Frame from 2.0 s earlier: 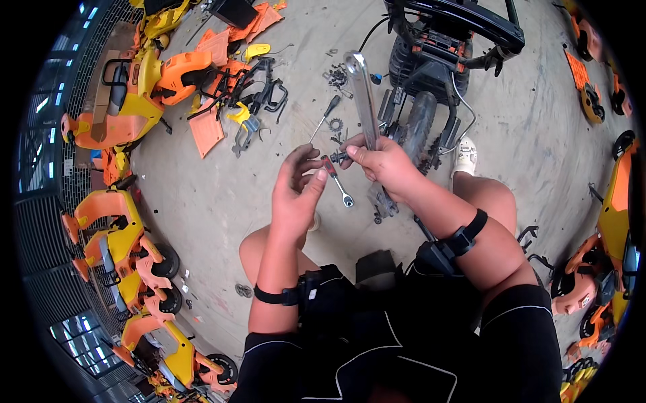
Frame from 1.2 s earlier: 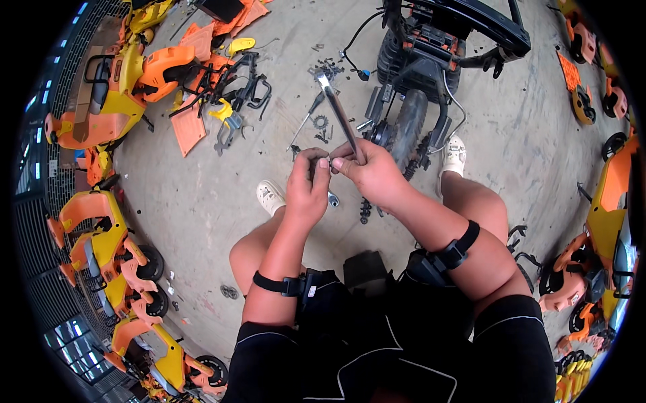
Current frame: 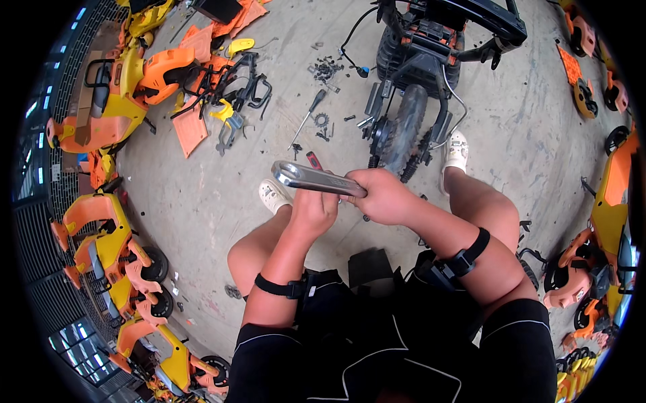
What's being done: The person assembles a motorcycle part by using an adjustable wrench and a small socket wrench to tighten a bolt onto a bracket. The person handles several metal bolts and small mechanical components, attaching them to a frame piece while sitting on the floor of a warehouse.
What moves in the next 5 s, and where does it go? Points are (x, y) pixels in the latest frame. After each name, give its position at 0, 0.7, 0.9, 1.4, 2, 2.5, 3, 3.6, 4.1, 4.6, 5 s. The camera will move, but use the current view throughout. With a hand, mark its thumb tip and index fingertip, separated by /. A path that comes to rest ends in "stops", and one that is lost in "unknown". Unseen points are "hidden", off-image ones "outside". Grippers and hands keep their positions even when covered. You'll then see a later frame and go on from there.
large adjustable wrench: (328, 182) (341, 140) (339, 140) (343, 133) (404, 108) (430, 123) (415, 129) (421, 124) (425, 121) stops
dark bolt with nut: hidden (332, 171) (331, 174) (328, 169) (314, 157) (317, 164) (314, 164) (318, 165) (328, 164) (334, 165) (336, 164)
left hand: (334, 184)/(336, 185) (335, 172)/(334, 161) (341, 184)/(337, 161) (330, 176)/(331, 159) (305, 160)/(301, 150) (306, 162)/(308, 150) (304, 160)/(307, 149) (311, 161)/(316, 151) (320, 164)/(328, 156) (323, 161)/(334, 158) (328, 164)/(333, 158)
right hand: (344, 195)/(349, 195) (338, 175)/(345, 180) (338, 175)/(342, 179) (336, 174)/(338, 181) (372, 123)/(357, 136) (429, 95)/(407, 102) (413, 99)/(396, 109) (444, 90)/(421, 94) (450, 86)/(427, 90) (454, 85)/(430, 91) (455, 86)/(432, 93)

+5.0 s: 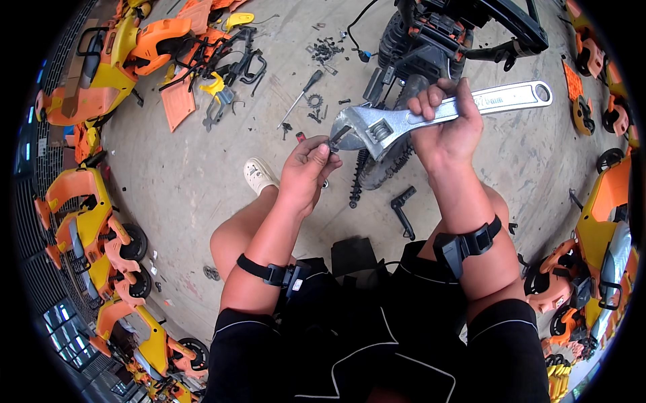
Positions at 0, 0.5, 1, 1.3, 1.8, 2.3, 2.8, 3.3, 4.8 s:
large adjustable wrench: (436, 112) (433, 114) (430, 108) (433, 107) (434, 106) (430, 107) (430, 109) (409, 113) (317, 157)
dark bolt with nut: (331, 146) (329, 141) (317, 140) (322, 144) (326, 144) (325, 147) (326, 140) (311, 135) (295, 154)
left hand: (323, 146)/(328, 140) (324, 146)/(324, 136) (321, 147)/(313, 134) (327, 149)/(321, 138) (330, 151)/(324, 139) (330, 152)/(329, 139) (329, 149)/(325, 127) (305, 131)/(313, 125) (298, 164)/(299, 147)
right hand: (467, 81)/(444, 84) (464, 83)/(442, 83) (460, 78)/(436, 82) (454, 76)/(428, 83) (453, 75)/(423, 83) (451, 75)/(423, 83) (450, 78)/(426, 85) (425, 85)/(399, 79) (310, 174)/(315, 169)

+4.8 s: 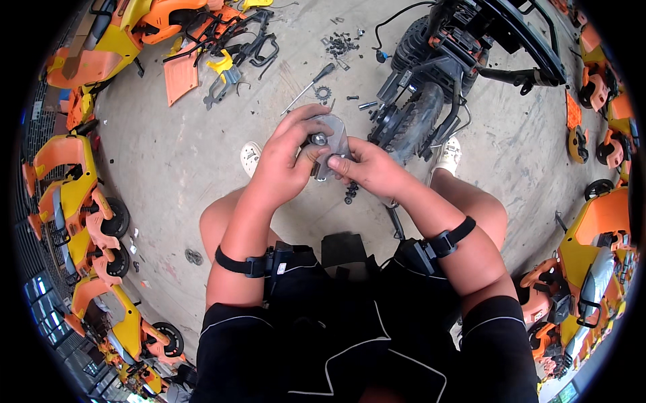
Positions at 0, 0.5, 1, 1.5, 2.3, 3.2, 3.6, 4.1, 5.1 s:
large adjustable wrench: (334, 146) (351, 144) (348, 138) (349, 134) stops
dark bolt with nut: (318, 139) (297, 125) (293, 122) (297, 128) (295, 126) (294, 124) (297, 123) (291, 119) (301, 123)
left hand: (319, 149)/(324, 132) (306, 133)/(305, 116) (297, 134)/(295, 109) (303, 138)/(298, 108) (300, 135)/(296, 110) (300, 136)/(295, 111) (303, 133)/(297, 105) (298, 124)/(289, 106) (308, 128)/(301, 112)
right hand: (328, 162)/(329, 159) (343, 149)/(358, 147) (340, 148)/(358, 140) (344, 147)/(363, 144) (331, 149)/(358, 141) (335, 146)/(359, 139) (337, 143)/(358, 138) (335, 144)/(358, 138) (333, 148)/(358, 141)

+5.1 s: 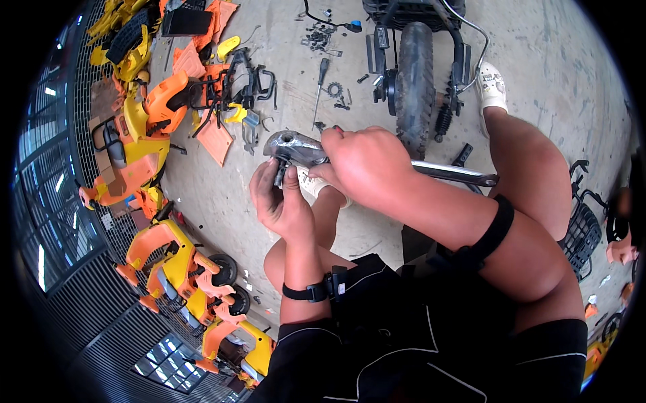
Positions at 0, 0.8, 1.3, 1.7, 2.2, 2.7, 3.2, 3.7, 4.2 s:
large adjustable wrench: (325, 154) (347, 160) (350, 167) (345, 166) (329, 169) (294, 192) (246, 228) (249, 172) (225, 141)
dark bolt with nut: (282, 171) (299, 111) (309, 111) (310, 113) (296, 119) (236, 145) (194, 198) hidden hidden
red-handled ratchet wrench: hidden hidden (339, 147) (339, 147) (339, 147) (339, 147) (339, 147) (361, 139) hidden
left hand: (291, 171)/(274, 162) (313, 161)/(306, 133) (327, 157)/(349, 143) (312, 145)/(335, 133) (303, 146)/(325, 140) (254, 168)/(277, 155) (209, 209)/(227, 199) (260, 190)/(274, 188) (247, 153)/(257, 157)
right hand: (322, 176)/(343, 156) (313, 141)/(327, 149) (325, 142)/(329, 154) (326, 146)/(324, 151) (327, 171)/(324, 165) (315, 176)/(325, 165) (373, 171)/(382, 162) (376, 168)/(376, 158) (387, 137)/(389, 129)

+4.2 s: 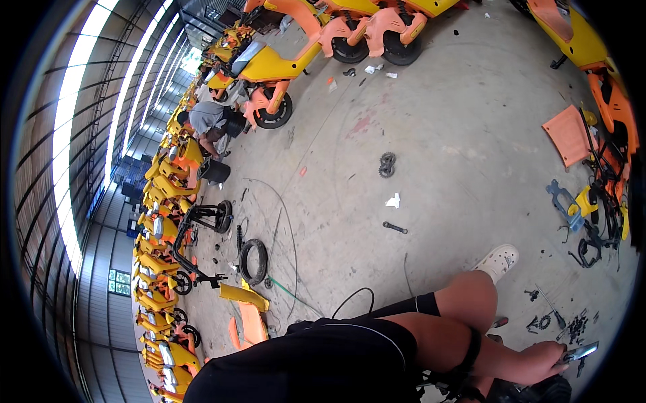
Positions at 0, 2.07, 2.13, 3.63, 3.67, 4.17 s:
large adjustable wrench: (579, 353) outside (525, 400) outside outside outside
chrome deep socket: hidden (485, 330) (485, 330) outside outside outside
left hand: (559, 368)/(554, 361) outside outside/(504, 402) outside outside outside
right hand: (491, 351)/(493, 349) (457, 334)/(473, 334) (464, 332)/(479, 340) unknown

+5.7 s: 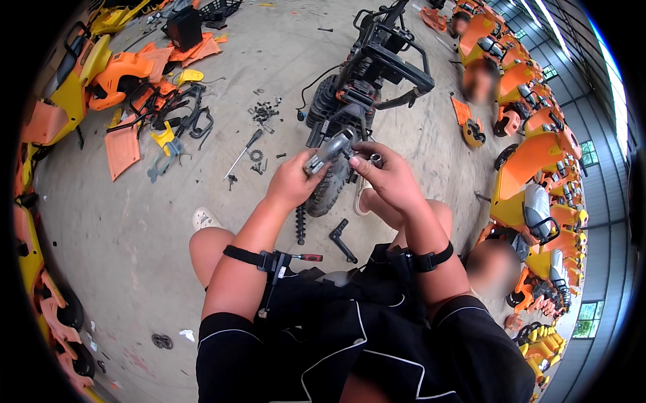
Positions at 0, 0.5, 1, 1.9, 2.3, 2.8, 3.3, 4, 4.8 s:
large adjustable wrench: (325, 155) (326, 159) (329, 164) (316, 177) (314, 171) (321, 162) stops
dark bolt with nut: (349, 150) (349, 151) (352, 155) (361, 141) (351, 140) (346, 144) stops
left hand: (328, 166)/(318, 153) (334, 172)/(319, 151) (337, 177)/(322, 151) (329, 165)/(330, 159) (332, 169)/(317, 147) (335, 168)/(317, 148) (334, 164)/(323, 156) (332, 163)/(322, 154) (336, 166)/(325, 158)
right hand: (353, 160)/(358, 153) (348, 157)/(355, 151) (353, 160)/(360, 154) (356, 145)/(359, 133) (350, 145)/(354, 131) (341, 152)/(349, 138) (341, 154)/(348, 141) (342, 153)/(349, 141) (349, 152)/(353, 143)

